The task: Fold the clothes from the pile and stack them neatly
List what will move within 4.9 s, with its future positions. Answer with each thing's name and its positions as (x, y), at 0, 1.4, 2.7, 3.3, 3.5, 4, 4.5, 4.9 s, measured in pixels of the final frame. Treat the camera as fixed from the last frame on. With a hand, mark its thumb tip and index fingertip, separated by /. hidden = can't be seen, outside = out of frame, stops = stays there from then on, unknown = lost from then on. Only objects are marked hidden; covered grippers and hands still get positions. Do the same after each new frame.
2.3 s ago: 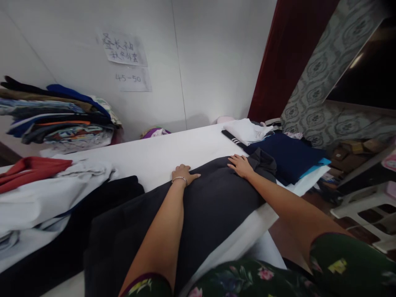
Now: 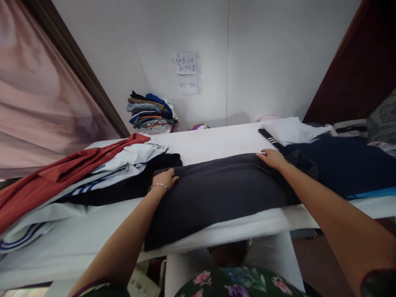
dark gray long-sleeved top: (226, 194) (221, 191) (215, 188) (215, 187) (215, 184) (218, 188) (221, 189) (227, 191)
left hand: (178, 177)/(173, 177) (200, 170)/(199, 171) (195, 168)/(193, 172) (196, 168)/(194, 170) (196, 168)/(194, 170) (204, 171)/(204, 170) (207, 176)/(208, 176) (182, 189)/(181, 187)
right hand: (256, 155)/(259, 153) (262, 159)/(260, 157) (251, 163)/(250, 159) (267, 165)/(266, 158) (278, 170)/(279, 162) (261, 175)/(257, 167) (244, 183)/(242, 171) (248, 181)/(244, 172)

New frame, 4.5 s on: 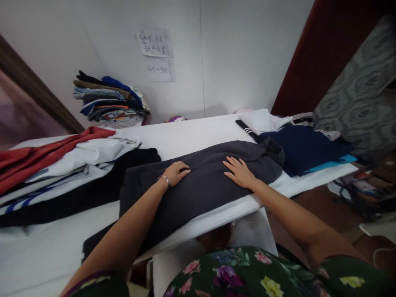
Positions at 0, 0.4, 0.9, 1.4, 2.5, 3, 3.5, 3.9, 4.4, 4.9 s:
dark gray long-sleeved top: (204, 181) (211, 182) (212, 183) (211, 178) (206, 178) (201, 178) (202, 177) (200, 178) (194, 179) (195, 181)
left hand: (189, 170)/(190, 170) (162, 187)/(162, 185) (158, 201)/(149, 199) (158, 179)/(151, 171) (153, 177)/(146, 183) (144, 168)/(142, 171) (151, 166)/(145, 170) (151, 171)/(144, 175) stops
right hand: (226, 172)/(223, 162) (229, 170)/(225, 162) (231, 168)/(230, 167) (225, 160)/(223, 159) (240, 171)/(235, 163) (260, 183)/(256, 171) (258, 176)/(249, 170) (269, 179)/(266, 165) (270, 159)/(262, 149) (276, 166)/(267, 156)

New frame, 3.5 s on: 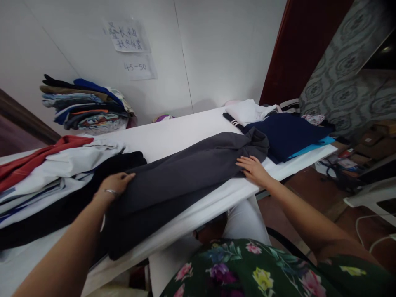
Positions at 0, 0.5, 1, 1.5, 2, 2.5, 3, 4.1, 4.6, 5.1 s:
dark gray long-sleeved top: (189, 175) (187, 176) (181, 178) (182, 180) (181, 179) (182, 179) (182, 179) (191, 171) (218, 172) (219, 168)
left hand: (133, 170)/(128, 175) (134, 176)/(129, 180) (131, 176)/(127, 183) (133, 176)/(127, 181) (114, 182)/(109, 184) (110, 184)/(108, 188) (125, 180)/(121, 187) (173, 186)/(171, 172) (199, 185)/(198, 169) (196, 185)/(195, 171)
right hand: (244, 168)/(235, 162) (256, 169)/(251, 156) (255, 150)/(247, 140) (261, 156)/(252, 147) (240, 151)/(242, 149) (249, 138)/(249, 134) (231, 144)/(231, 141) (261, 123)/(262, 117) (292, 132)/(290, 130) (257, 124)/(256, 117)

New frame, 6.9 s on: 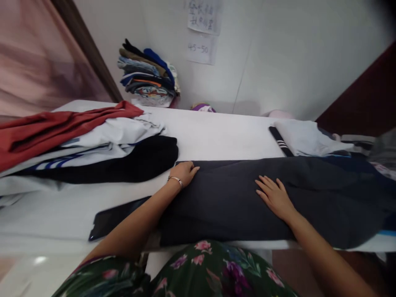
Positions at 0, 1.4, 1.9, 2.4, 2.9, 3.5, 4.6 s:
dark gray long-sleeved top: (254, 200) (215, 196) (187, 196) (193, 190) (254, 200) (263, 203) (257, 199)
left hand: (198, 167)/(193, 171) (148, 169)/(143, 152) (126, 174)/(122, 172) (125, 155)/(125, 144) (295, 165)/(288, 131) (295, 191)/(298, 178) (253, 202)/(253, 184)
right hand: (261, 189)/(257, 180) (204, 200)/(204, 182) (220, 187)/(223, 170) (223, 185)/(226, 172) (298, 176)/(273, 161) (325, 198)/(311, 189) (250, 161)/(253, 150)

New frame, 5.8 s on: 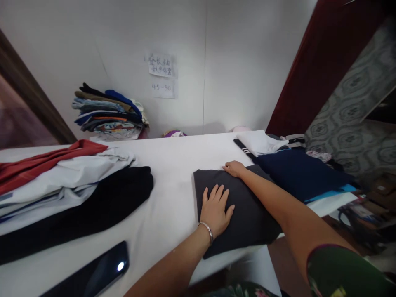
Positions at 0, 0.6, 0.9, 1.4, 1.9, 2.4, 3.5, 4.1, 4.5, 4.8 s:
dark gray long-sleeved top: (234, 206) (233, 206) (242, 204) (236, 203) (203, 182) (206, 184) (205, 185) (203, 184) stops
left hand: (233, 205)/(230, 191) (233, 205)/(230, 190) (232, 204)/(230, 190) (211, 181)/(205, 180) unknown
right hand: (222, 166)/(226, 169) (231, 166)/(235, 172) (254, 168)/(254, 167) (259, 181)/(257, 175) (227, 162)/(228, 157) (253, 180)/(251, 178) (228, 198)/(231, 194) (233, 195)/(233, 192) (240, 177)/(239, 176) (248, 175)/(247, 170)

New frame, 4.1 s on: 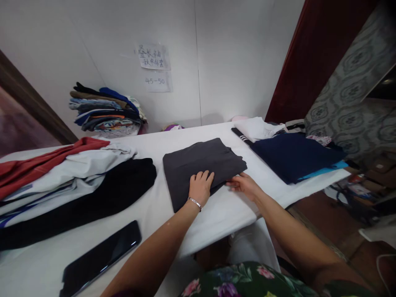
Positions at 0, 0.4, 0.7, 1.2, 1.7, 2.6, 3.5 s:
left hand: (206, 183)/(215, 172) (206, 184)/(216, 172) (211, 186)/(216, 173) (211, 185)/(215, 173) (197, 171)/(191, 162) stops
right hand: (230, 178)/(230, 175) (236, 162)/(235, 161) (245, 159)/(244, 155) (216, 147)/(221, 142) (216, 146)/(220, 142) (193, 151)/(199, 152) (198, 148)/(197, 143)

